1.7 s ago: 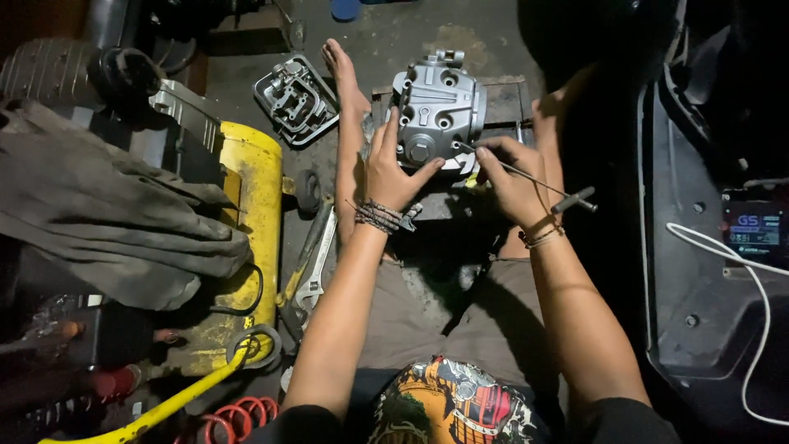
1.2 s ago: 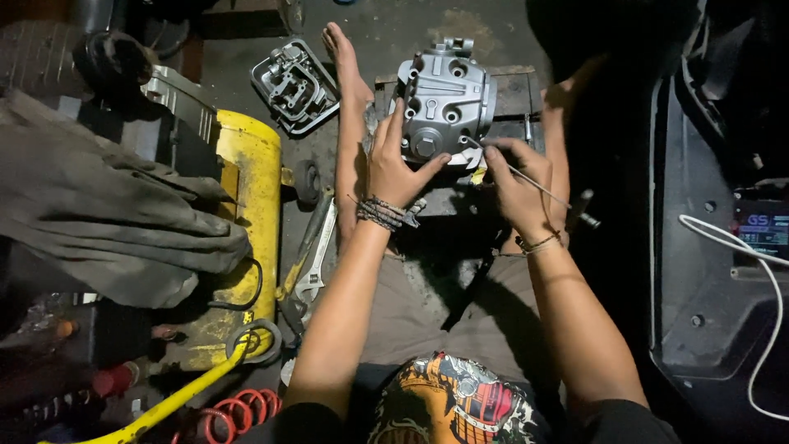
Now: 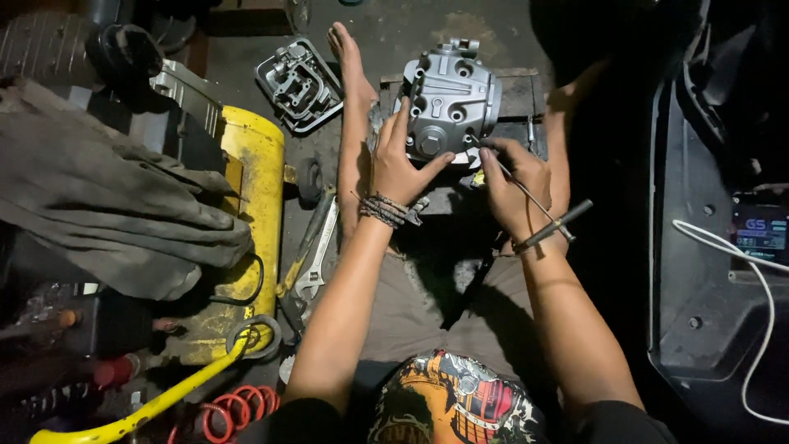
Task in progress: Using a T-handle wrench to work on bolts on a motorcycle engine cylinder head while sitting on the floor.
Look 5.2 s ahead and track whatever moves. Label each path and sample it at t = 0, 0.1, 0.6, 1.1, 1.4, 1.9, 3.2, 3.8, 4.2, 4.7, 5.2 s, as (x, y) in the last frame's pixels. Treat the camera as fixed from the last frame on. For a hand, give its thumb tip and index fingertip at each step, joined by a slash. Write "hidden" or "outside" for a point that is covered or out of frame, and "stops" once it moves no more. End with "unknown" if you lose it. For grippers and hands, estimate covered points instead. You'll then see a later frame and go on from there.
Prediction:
metal T-handle wrench: (528, 194) (532, 189) (549, 166) (550, 159) (546, 168) (526, 191) (508, 206) (519, 197) (514, 198) (512, 200) (499, 208)
right hand: (487, 151)/(483, 141) (485, 150)/(482, 140) (497, 140)/(493, 138) (495, 134)/(493, 148) (489, 143)/(489, 153) (482, 150)/(479, 154) (475, 156)/(473, 152) (479, 155)/(476, 152) (482, 153)/(477, 149) (480, 155)/(476, 150) (472, 159)/(471, 153)

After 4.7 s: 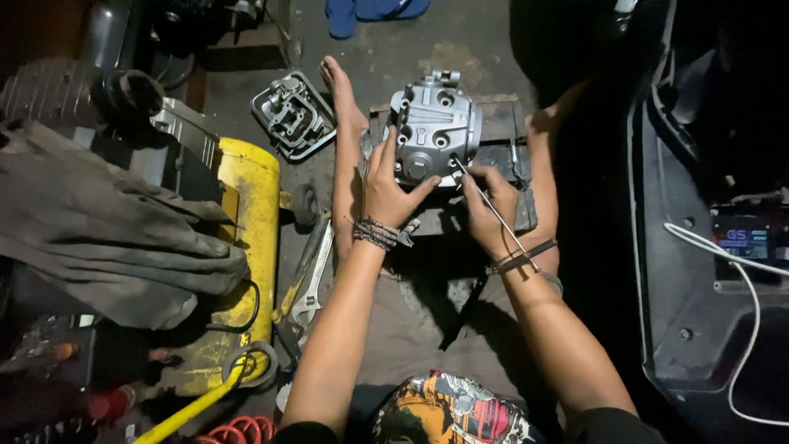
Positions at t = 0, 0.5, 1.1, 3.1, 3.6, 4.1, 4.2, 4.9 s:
metal T-handle wrench: (499, 218) (488, 227) (485, 227) (495, 224) (500, 220) (510, 217) (505, 217) (500, 223)

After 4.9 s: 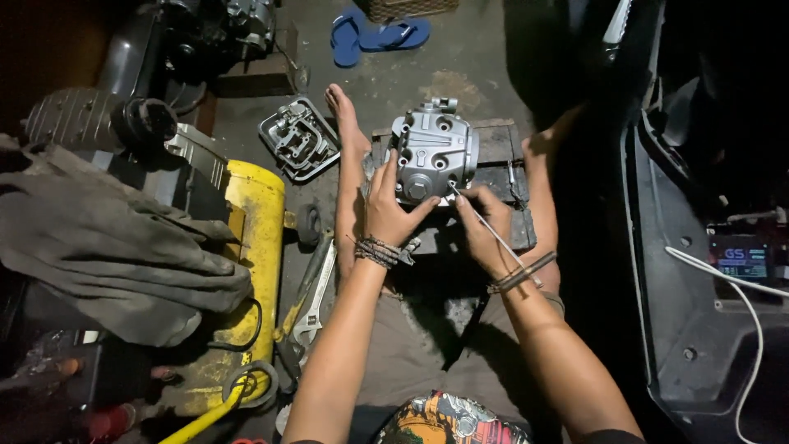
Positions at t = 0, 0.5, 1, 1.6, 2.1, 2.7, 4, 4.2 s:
metal T-handle wrench: (499, 239) (503, 235) (507, 228) (484, 244) (492, 242) (498, 237) (506, 233) (519, 215)

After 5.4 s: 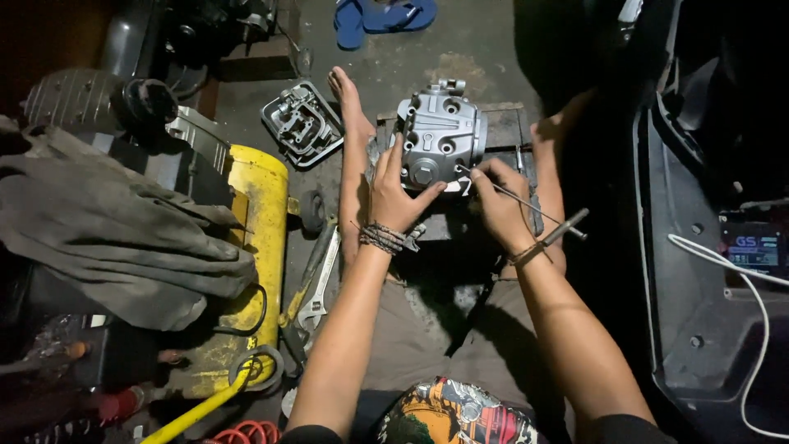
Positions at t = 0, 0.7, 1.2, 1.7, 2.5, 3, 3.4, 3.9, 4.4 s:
metal T-handle wrench: (528, 205) (521, 212) (527, 202) (506, 224) (513, 218) (498, 229) (512, 217) (517, 218) (529, 203)

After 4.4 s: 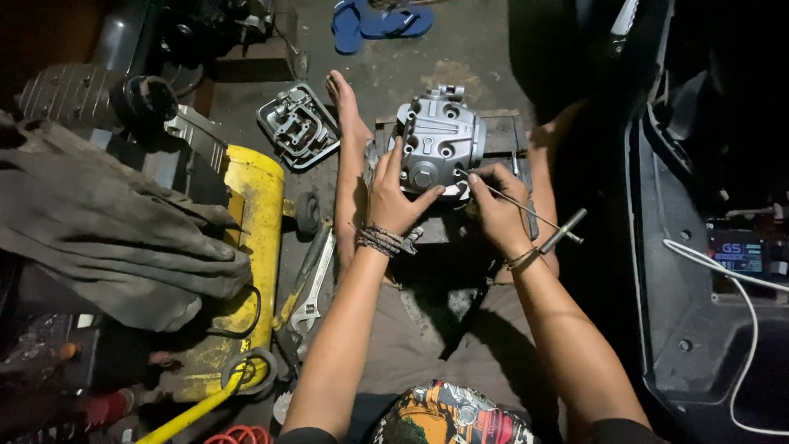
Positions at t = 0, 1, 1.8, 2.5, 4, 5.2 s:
metal T-handle wrench: (524, 208) (519, 215) (522, 227) (504, 231) (513, 223) (510, 226)
right hand: (473, 179)/(469, 177) (469, 183)/(466, 181) (466, 196)/(464, 193) (476, 183)/(475, 174) (468, 184)/(465, 179) (464, 183)/(465, 178)

